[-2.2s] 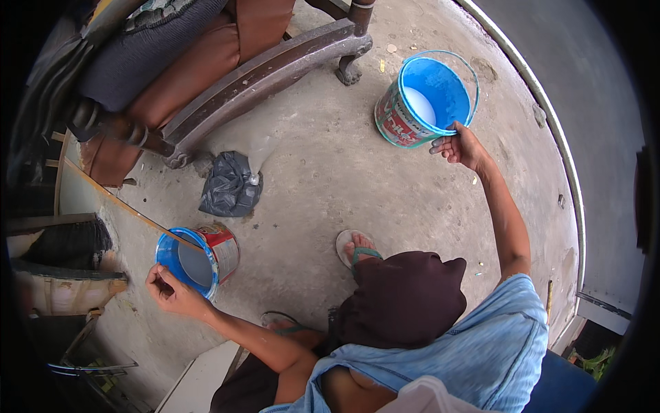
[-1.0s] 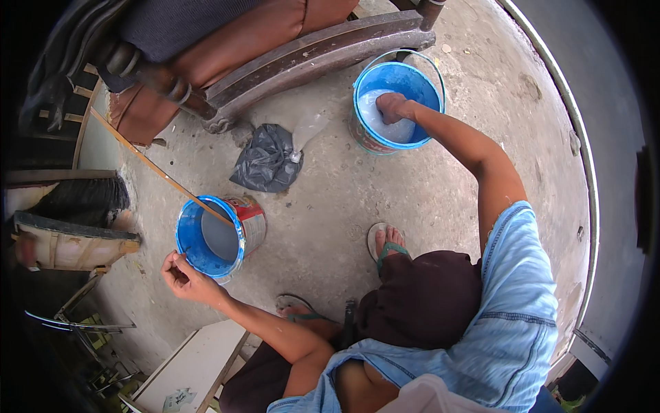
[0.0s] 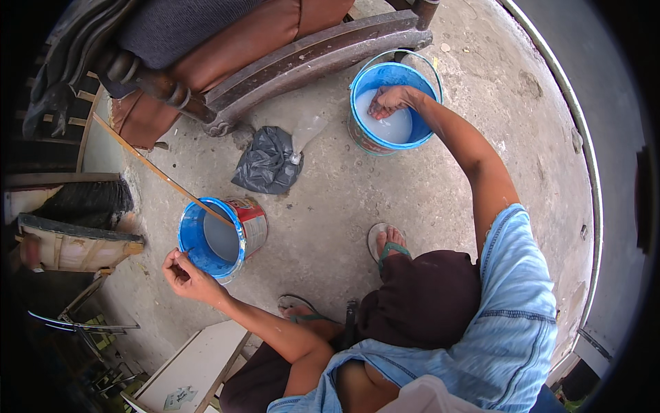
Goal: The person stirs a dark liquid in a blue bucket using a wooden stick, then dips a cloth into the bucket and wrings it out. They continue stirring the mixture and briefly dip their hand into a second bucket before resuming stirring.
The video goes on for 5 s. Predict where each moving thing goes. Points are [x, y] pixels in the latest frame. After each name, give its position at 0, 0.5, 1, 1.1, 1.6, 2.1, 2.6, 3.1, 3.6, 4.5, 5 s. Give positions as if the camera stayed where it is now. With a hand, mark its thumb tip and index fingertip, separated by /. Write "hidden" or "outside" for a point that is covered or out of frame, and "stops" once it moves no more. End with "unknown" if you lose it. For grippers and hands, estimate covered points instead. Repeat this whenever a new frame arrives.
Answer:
left hand: [175, 252]/[177, 252] [175, 252]/[178, 251] [174, 255]/[176, 253] [169, 256]/[171, 253] [126, 258]/[127, 253] [48, 219]/[47, 215] [116, 237]/[113, 235] [121, 233]/[118, 234] [120, 231]/[117, 231] stops
right hand: [370, 113]/[367, 114] [371, 114]/[372, 111] [372, 117]/[373, 114] [375, 118]/[373, 115] [370, 108]/[371, 110] [368, 101]/[372, 104] [375, 89]/[383, 95] [370, 91]/[370, 97] [373, 83]/[379, 92] [386, 116]/[377, 104] [373, 92]/[389, 98]

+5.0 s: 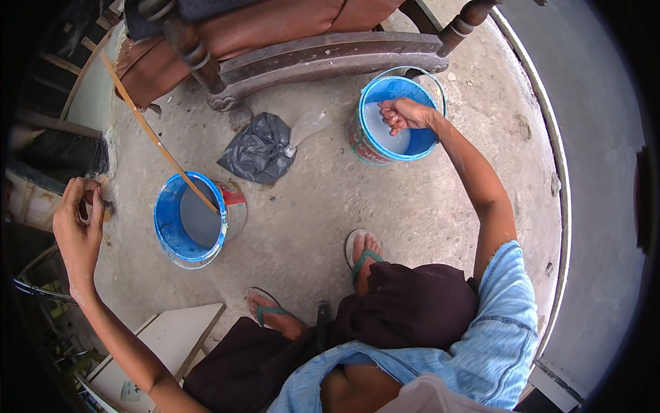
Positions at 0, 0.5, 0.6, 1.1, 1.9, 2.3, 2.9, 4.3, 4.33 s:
wooden stirring stick: [154, 137] [154, 137] [154, 137] [154, 137] [161, 148] [157, 132] [195, 175] [130, 198] [130, 198]
left hand: [92, 189]/[90, 188] [93, 190]/[90, 187] [91, 192]/[88, 189] [82, 170]/[76, 177] [32, 207]/[42, 220] [38, 200]/[45, 215] [66, 275]/[54, 213] [62, 227]/[72, 189] [62, 220]/[74, 184]
right hand: [378, 102]/[392, 111] [387, 103]/[397, 112] [387, 99]/[400, 113] [413, 109]/[403, 93] [167, 186]/[188, 177] [167, 185]/[185, 180] [178, 218]/[194, 214] [161, 217]/[180, 212] [164, 219]/[182, 215]

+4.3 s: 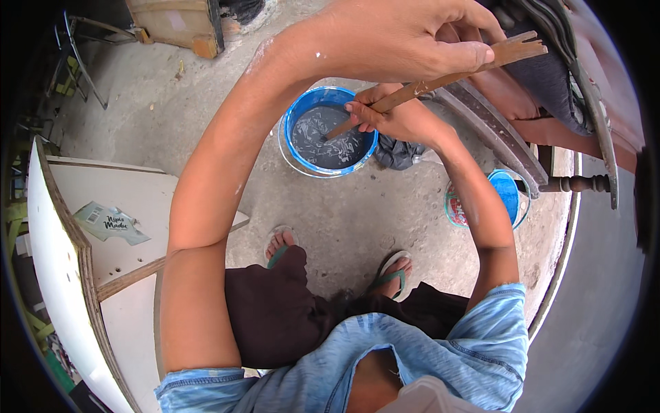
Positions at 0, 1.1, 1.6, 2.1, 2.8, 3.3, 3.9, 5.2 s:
wooden stirring stick: [433, 83] [353, 67] [368, 55] [365, 49] [351, 65] [355, 59] [351, 62] [354, 53]
left hand: [493, 51]/[489, 50] outside outside outside outside outside outside outside
right hand: [347, 107]/[354, 120] [341, 111]/[337, 107] [356, 97]/[353, 91] [354, 90]/[351, 85] [337, 109]/[333, 104] [350, 100]/[346, 97] [343, 100]/[341, 97] [331, 92]/[327, 86]

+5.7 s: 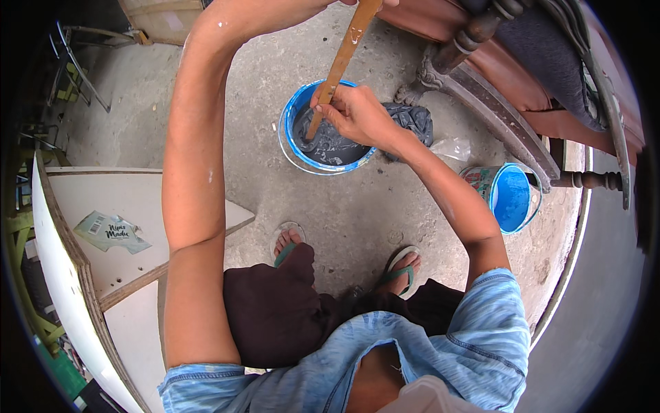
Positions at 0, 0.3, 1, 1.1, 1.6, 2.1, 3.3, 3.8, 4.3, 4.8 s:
wooden stirring stick: [343, 57] [375, 51] [372, 53] [378, 46] [330, 61] [342, 66] [367, 47] [368, 63] [353, 59] [359, 45]
right hand: [322, 106]/[317, 102] [365, 93]/[360, 88] [364, 99]/[359, 93] [367, 90]/[363, 84] [318, 102]/[314, 96] [339, 110]/[336, 105] [358, 89]/[353, 83] [354, 119]/[349, 114] [326, 108]/[320, 104] [340, 87]/[334, 80]

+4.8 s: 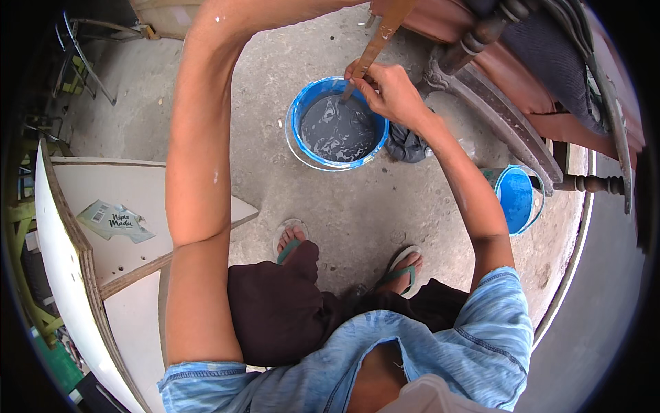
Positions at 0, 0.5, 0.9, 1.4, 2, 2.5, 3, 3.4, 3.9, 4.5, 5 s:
wooden stirring stick: [376, 43] [391, 50] [375, 64] [395, 45] [340, 59] [385, 45] [356, 49] [373, 64] [371, 55] [378, 48] [370, 43]
right hand: [356, 83]/[351, 77] [378, 92]/[373, 86] [351, 113]/[347, 109] [364, 81]/[360, 76] [329, 105]/[324, 100] [370, 80]/[367, 77] [340, 89]/[334, 85] [353, 115]/[347, 112] [358, 99]/[353, 95] [369, 89]/[368, 88] [358, 82]/[355, 77]

